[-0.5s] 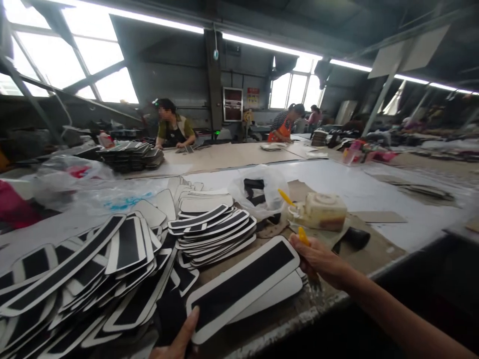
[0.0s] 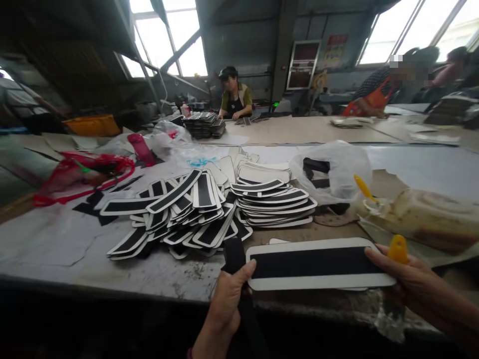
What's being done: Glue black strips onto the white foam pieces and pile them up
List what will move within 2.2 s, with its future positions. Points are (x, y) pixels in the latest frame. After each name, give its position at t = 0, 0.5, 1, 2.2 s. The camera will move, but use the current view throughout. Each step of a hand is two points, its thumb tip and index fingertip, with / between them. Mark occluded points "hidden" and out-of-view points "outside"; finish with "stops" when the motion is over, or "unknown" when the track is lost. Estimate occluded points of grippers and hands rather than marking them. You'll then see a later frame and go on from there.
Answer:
white foam piece with black strip: (317, 263) (280, 236) (311, 267) (311, 267)
yellow-handled glue brush: (395, 279) (358, 250) (358, 250) (384, 262)
bunch of black strips: (239, 274) (202, 255) (230, 255) (253, 259)
left hand: (256, 259)/(254, 260) (219, 238)/(215, 246) (251, 250)/(250, 262) (273, 262)/(271, 288)
right hand: (363, 249)/(365, 260) (340, 227)/(340, 252) (370, 222)/(344, 236) (374, 255)/(372, 257)

